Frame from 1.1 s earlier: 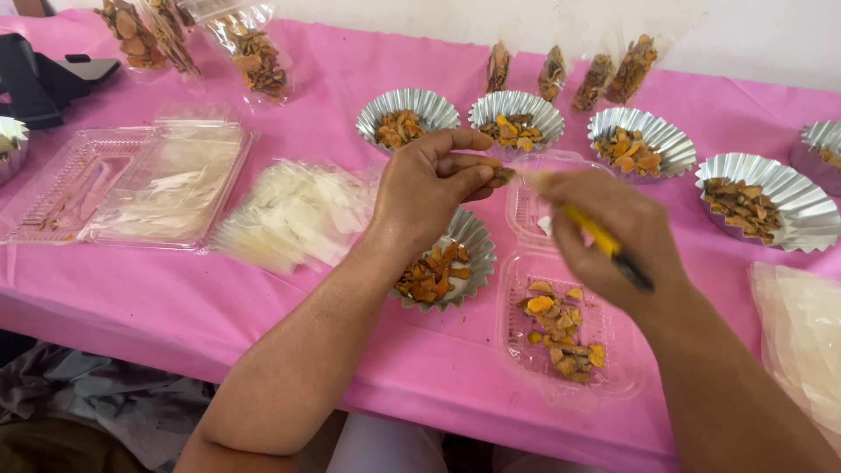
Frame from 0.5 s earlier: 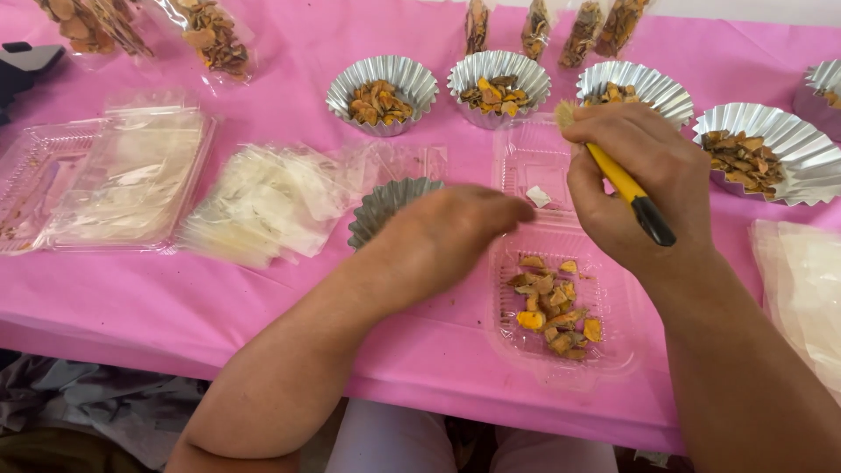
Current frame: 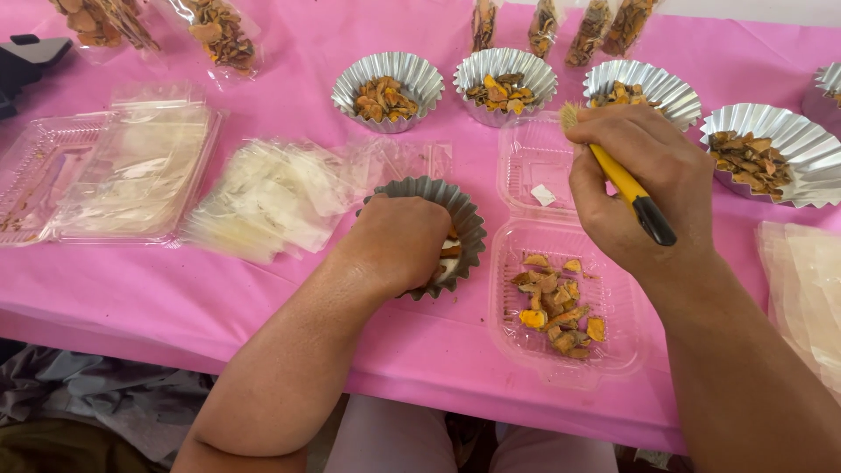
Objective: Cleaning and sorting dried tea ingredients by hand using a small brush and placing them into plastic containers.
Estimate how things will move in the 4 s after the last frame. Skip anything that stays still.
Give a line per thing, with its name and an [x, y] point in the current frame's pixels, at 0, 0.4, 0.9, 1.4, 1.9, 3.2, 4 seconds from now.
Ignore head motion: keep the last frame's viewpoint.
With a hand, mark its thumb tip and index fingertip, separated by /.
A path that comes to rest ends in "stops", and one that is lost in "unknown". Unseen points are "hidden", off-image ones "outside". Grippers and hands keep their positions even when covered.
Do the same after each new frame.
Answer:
yellow-handled brush: [618, 175] [621, 174] [643, 202] [611, 209] [705, 191] [677, 158] [665, 166]
orange dried root slice: hidden hidden [469, 169] [482, 166] [496, 150] [541, 301] [541, 301]
left hand: [402, 270]/[418, 266] [387, 225]/[406, 230] [461, 166]/[469, 188] [473, 162]/[479, 152] [488, 149]/[498, 148] [396, 222]/[413, 230] [405, 209]/[414, 218]
right hand: [593, 147]/[571, 133] [595, 147]/[570, 136] [559, 173]/[543, 155] [542, 172]/[535, 151] [625, 142]/[619, 107] [600, 127]/[587, 126] [590, 132]/[573, 131]

